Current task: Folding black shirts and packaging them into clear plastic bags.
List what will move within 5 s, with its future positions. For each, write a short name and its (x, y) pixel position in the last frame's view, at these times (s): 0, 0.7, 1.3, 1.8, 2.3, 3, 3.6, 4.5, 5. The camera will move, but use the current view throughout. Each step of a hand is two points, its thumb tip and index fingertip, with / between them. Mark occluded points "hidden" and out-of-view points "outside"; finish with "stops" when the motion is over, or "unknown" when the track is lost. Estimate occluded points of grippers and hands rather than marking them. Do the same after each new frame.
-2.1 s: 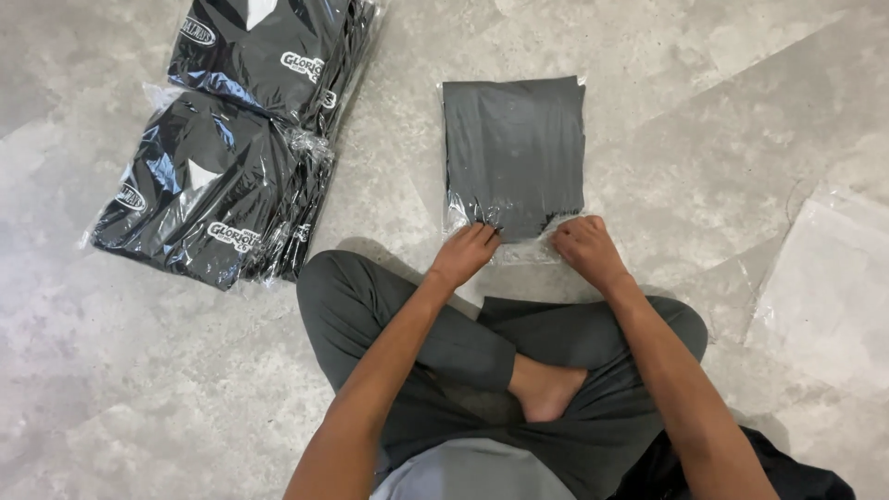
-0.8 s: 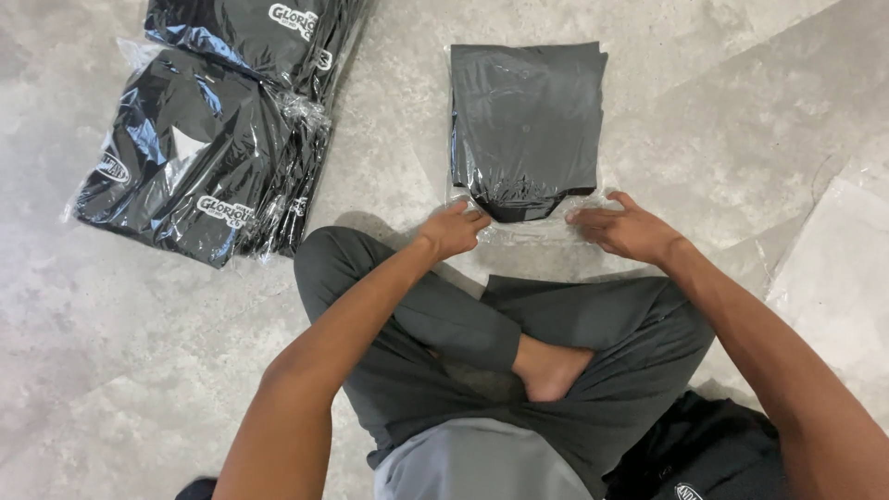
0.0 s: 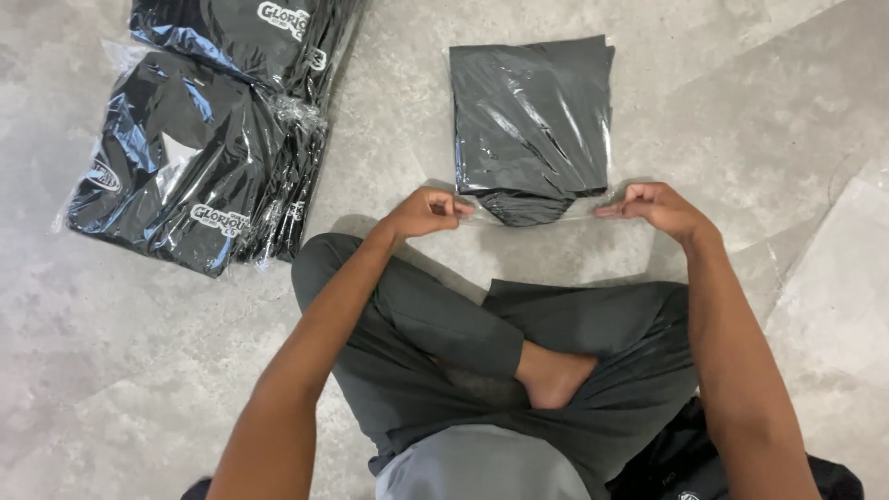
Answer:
left hand: (459, 225)/(454, 220) (450, 206)/(448, 207) (428, 161)/(416, 153) (528, 199)/(531, 147) (527, 200)/(530, 147) (525, 199)/(527, 148) (525, 200)/(527, 149) (515, 141)/(512, 96) (516, 140)/(512, 95)
right hand: (621, 212)/(627, 216) (611, 199)/(609, 200) (651, 173)/(656, 174) (526, 195)/(533, 134) (527, 196)/(528, 136) (526, 194)/(526, 136) (525, 194)/(525, 136) (517, 161)/(530, 106) (521, 155)/(531, 107)

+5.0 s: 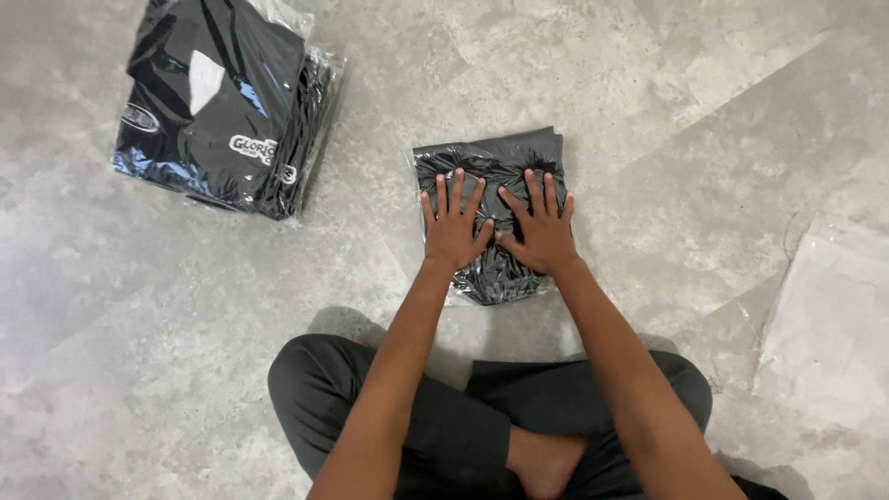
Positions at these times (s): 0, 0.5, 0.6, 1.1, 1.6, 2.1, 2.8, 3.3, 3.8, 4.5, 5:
folded black shirt in clear plastic bag: (492, 214) (499, 223) (494, 219) (514, 240) (511, 234) (510, 232) (500, 284) (242, 275) (200, 280) (180, 318) (267, 319)
left hand: (490, 220)/(482, 180) (516, 285)/(533, 288) (518, 274)/(531, 275) (451, 206)/(447, 212) (500, 242)/(496, 205) (502, 237)/(496, 200) (443, 266)/(428, 254) (187, 273)/(170, 262) (161, 287)/(157, 278) (209, 269)/(199, 266) (654, 452)/(648, 444)
right hand: (497, 234)/(501, 190) (542, 178)/(557, 166) (539, 190)/(548, 167) (587, 301)/(571, 286) (533, 234)/(547, 191) (516, 234)/(522, 198) (551, 282)/(560, 271) (348, 243)/(362, 244) (268, 280)/(300, 269) (350, 285)/(353, 289) (656, 414)/(648, 408)

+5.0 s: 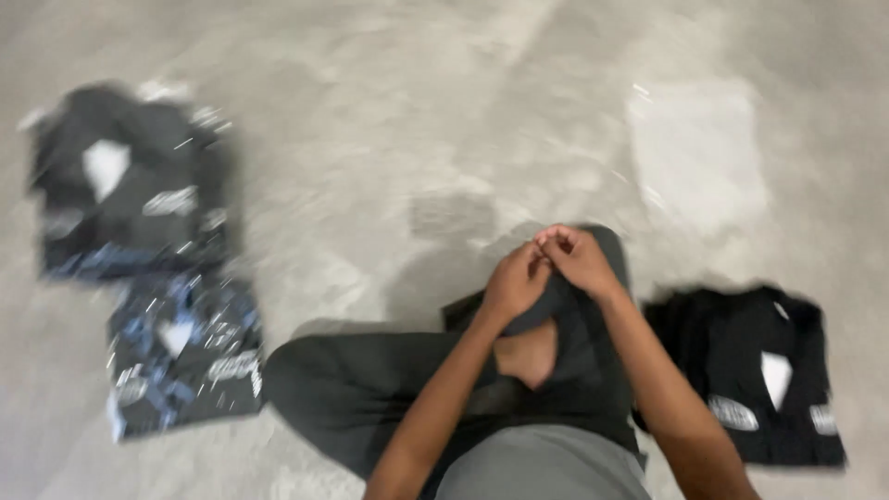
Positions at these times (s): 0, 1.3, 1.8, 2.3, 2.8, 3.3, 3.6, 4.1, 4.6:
folded black shirt with white logos: (771, 375) (793, 362) (774, 377) (698, 264) (484, 174) (472, 191) (483, 190) (465, 185) (465, 185)
left hand: (548, 263)/(543, 261) (719, 357)/(683, 334) (710, 355)/(686, 352) (628, 272)/(616, 246) (451, 191)/(429, 189) (442, 211)/(409, 192) (533, 201)/(538, 189) (674, 241)/(673, 236) (666, 237)/(660, 234)
right hand: (544, 243)/(538, 243) (815, 413)/(806, 438) (830, 404)/(786, 435) (734, 287)/(730, 288) (518, 162)/(528, 148) (529, 179)/(533, 170) (669, 192)/(677, 183) (661, 216)/(663, 212) (665, 212)/(665, 211)

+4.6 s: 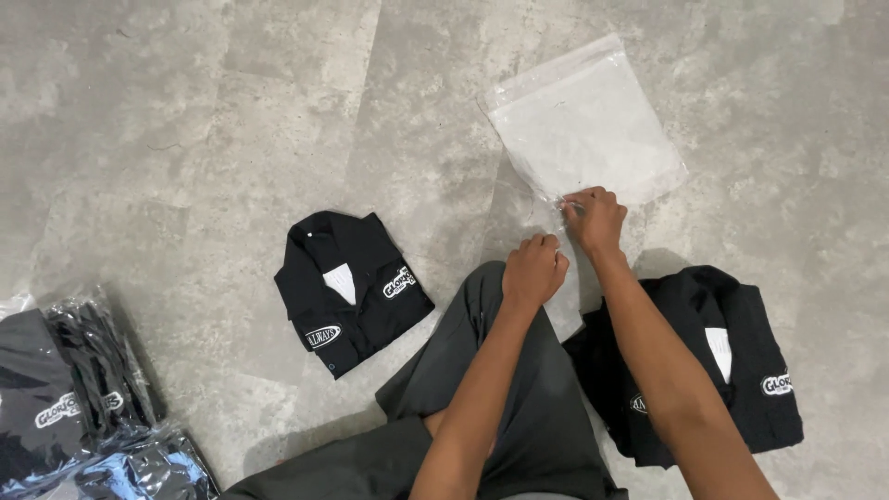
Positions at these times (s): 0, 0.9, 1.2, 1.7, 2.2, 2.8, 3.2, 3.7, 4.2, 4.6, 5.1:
clear plastic bag: (586, 128) (574, 165) (561, 188) (393, 234) (315, 288) (293, 295) (291, 287) (287, 294) (261, 306) (253, 321) (258, 317)
stack of clear plastic bags: (586, 128) (576, 144) (587, 146) (585, 146) (535, 134) stops
left hand: (557, 253)/(553, 247) (535, 226)/(536, 228) (479, 227)/(478, 227) (329, 277)/(326, 273) (244, 343)/(244, 339) (321, 325)/(302, 305) (332, 299)/(303, 279) (340, 309)/(316, 282) (313, 320)/(301, 299) (320, 315)/(295, 295) (322, 311)/(298, 292)
right hand: (563, 206)/(564, 203) (582, 198)/(579, 193) (615, 203)/(628, 191) (554, 200)/(566, 182) (373, 265)/(378, 217) (369, 266)/(374, 252) (368, 275)/(370, 260) (367, 275)/(370, 265) (353, 301)/(352, 297) (335, 325)/(336, 323) (349, 307)/(346, 307)

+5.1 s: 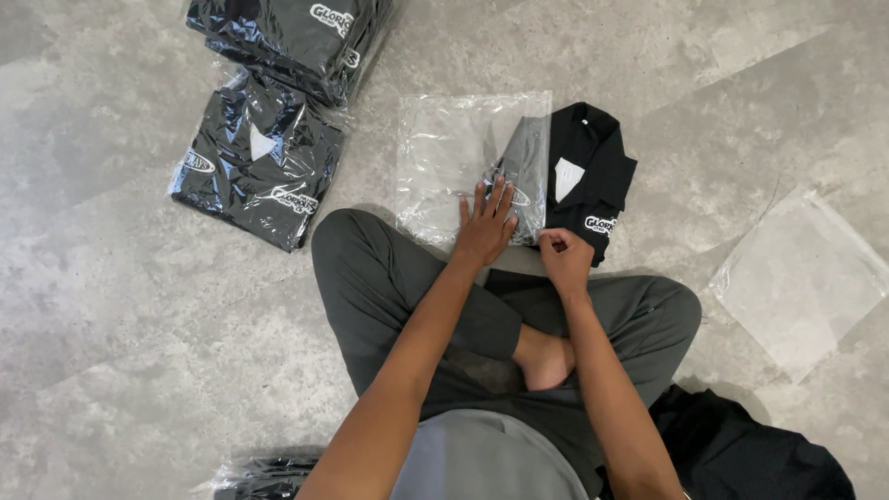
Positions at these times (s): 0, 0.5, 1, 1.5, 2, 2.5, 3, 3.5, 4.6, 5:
clear plastic bag: (472, 171) (476, 169) (475, 177) (474, 180) (473, 183) (473, 183) (472, 183) (468, 186) (467, 186) (468, 196)
left hand: (514, 218)/(510, 186) (514, 216)/(512, 185) (520, 223)/(513, 184) (519, 227)/(517, 184) (520, 229)/(518, 186) (519, 228)/(518, 183) (517, 227)/(516, 181) (513, 191)/(511, 158) (515, 189)/(508, 155) (516, 175)/(516, 139)
right hand: (544, 237)/(541, 235) (563, 231)/(561, 225) (523, 211)/(533, 205) (528, 215)/(532, 209) (550, 211)/(548, 206) (542, 199)/(547, 184) (526, 176)/(533, 175) (533, 183)/(532, 183) (512, 161)/(524, 152) (526, 166)/(530, 165)

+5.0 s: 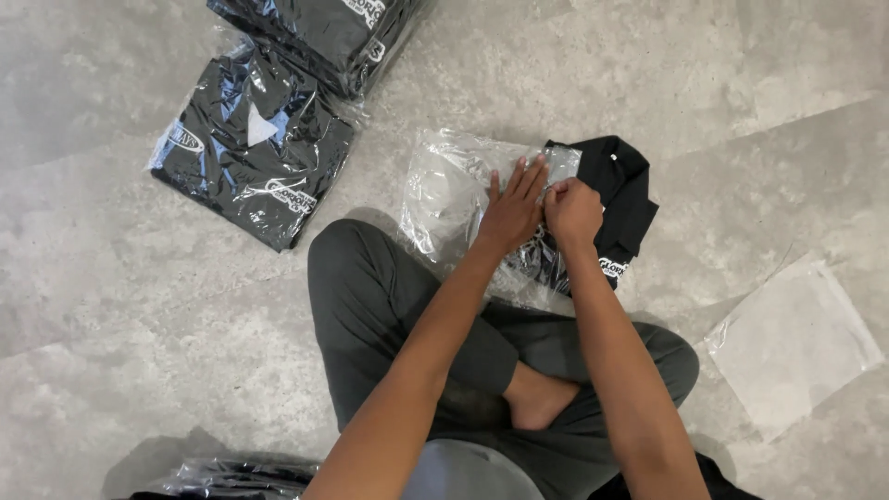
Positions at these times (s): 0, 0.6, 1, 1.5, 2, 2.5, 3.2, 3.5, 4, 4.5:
folded black shirt with white logos: (583, 214) (583, 214) (583, 214) (583, 214) (583, 214) (583, 214) (586, 250) (629, 220) (651, 228) (639, 223)
clear plastic bag: (486, 215) (483, 218) (490, 219) (492, 227) (490, 221) (510, 196) (477, 202) (459, 198) (465, 198) (471, 191)
left hand: (540, 202)/(548, 165) (541, 200)/(543, 166) (538, 201)/(540, 167) (536, 210)/(539, 172) (544, 267)/(551, 225) (564, 260)/(574, 221) (534, 263)/(541, 225) (528, 249)/(528, 212) (523, 241)/(518, 210) (522, 244)/(518, 217)
right hand: (553, 195)/(557, 195) (573, 194)/(570, 192) (596, 202)/(592, 203) (580, 237)/(583, 239) (572, 272)/(573, 264) (576, 265)/(572, 266) (610, 261)/(617, 260) (654, 247)/(666, 236) (657, 265)/(692, 253) (659, 245)/(649, 265)

